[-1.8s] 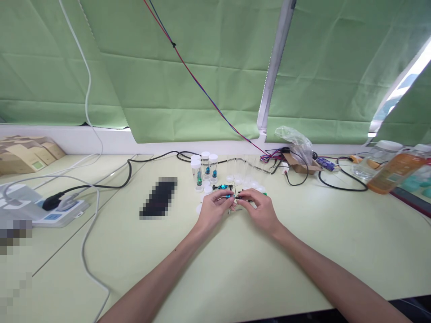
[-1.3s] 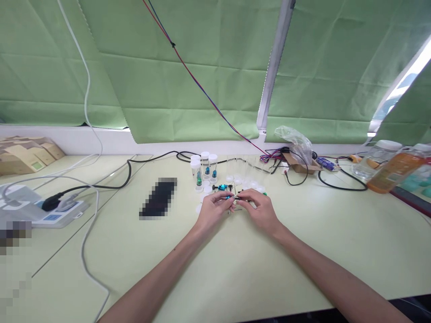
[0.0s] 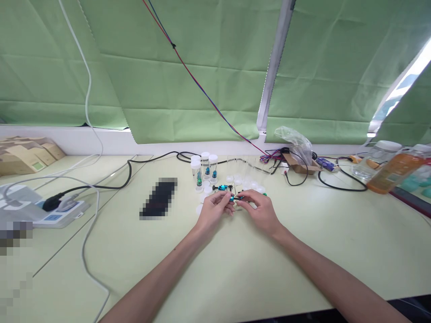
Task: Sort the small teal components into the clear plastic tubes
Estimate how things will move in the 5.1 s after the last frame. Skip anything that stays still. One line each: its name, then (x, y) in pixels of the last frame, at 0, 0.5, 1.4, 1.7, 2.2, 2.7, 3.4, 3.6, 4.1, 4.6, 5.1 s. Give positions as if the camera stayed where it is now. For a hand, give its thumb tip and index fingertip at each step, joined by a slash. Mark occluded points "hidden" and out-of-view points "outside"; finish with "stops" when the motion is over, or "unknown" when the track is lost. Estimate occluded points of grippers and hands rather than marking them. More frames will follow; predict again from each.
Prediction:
right hand: (239, 201)/(237, 198) (239, 202)/(237, 198) (239, 201)/(237, 198) (240, 201)/(238, 198) (241, 199)/(240, 198) (242, 197)/(241, 201) (238, 201)/(238, 197) (238, 202)/(237, 197) (240, 200)/(238, 203) (241, 197)/(244, 211) (238, 201)/(238, 195)

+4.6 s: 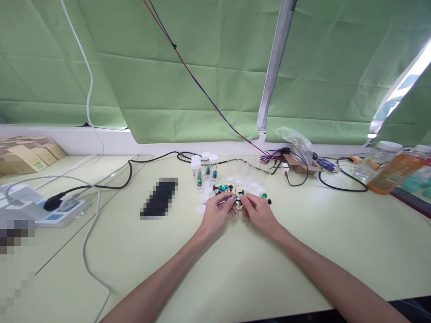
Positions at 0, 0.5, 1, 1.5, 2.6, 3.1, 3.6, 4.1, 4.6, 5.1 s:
right hand: (241, 197)/(244, 211) (238, 201)/(238, 195) (238, 201)/(239, 202) (240, 198)/(243, 210) (240, 200)/(239, 203) (237, 202)/(237, 196) (239, 201)/(239, 205) (237, 202)/(237, 197) (239, 200)/(239, 205) (239, 200)/(238, 200)

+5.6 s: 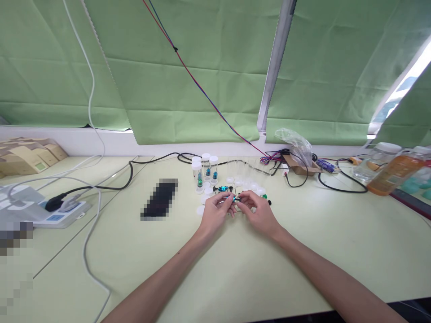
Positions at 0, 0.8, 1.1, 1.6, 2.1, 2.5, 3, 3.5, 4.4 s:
right hand: (238, 203)/(238, 199) (241, 199)/(245, 211) (239, 201)/(239, 204) (238, 203)/(238, 201) (241, 200)/(244, 212) (238, 203)/(237, 198) (240, 201)/(239, 205) (240, 199)/(240, 206) (240, 200)/(241, 209)

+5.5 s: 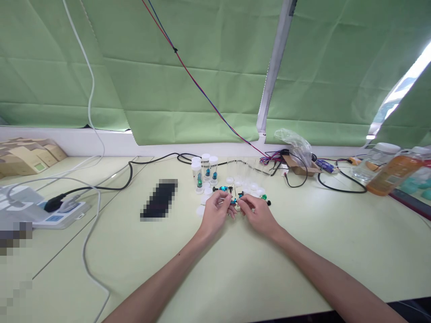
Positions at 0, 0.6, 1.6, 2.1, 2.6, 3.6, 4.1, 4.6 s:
right hand: (239, 201)/(241, 210) (239, 204)/(238, 199) stops

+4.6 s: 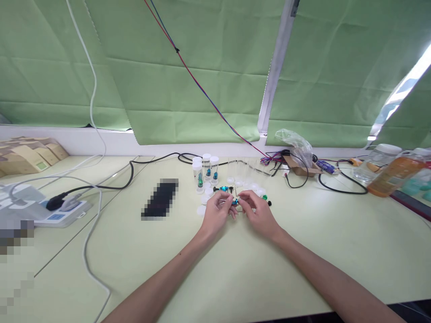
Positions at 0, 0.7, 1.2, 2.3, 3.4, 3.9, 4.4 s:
right hand: (241, 200)/(238, 198) (238, 204)/(237, 198) (239, 202)/(238, 206) (238, 204)/(237, 204) (238, 204)/(237, 202) (240, 200)/(243, 214) (238, 204)/(236, 198)

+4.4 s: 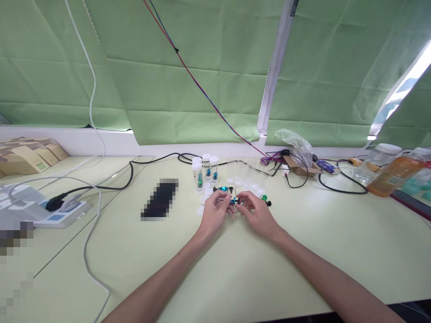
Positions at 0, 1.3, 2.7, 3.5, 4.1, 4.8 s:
right hand: (237, 205)/(236, 198) (238, 205)/(236, 201) (237, 204)/(237, 203) (237, 206)/(236, 200) (239, 202)/(239, 211) (237, 205)/(237, 202)

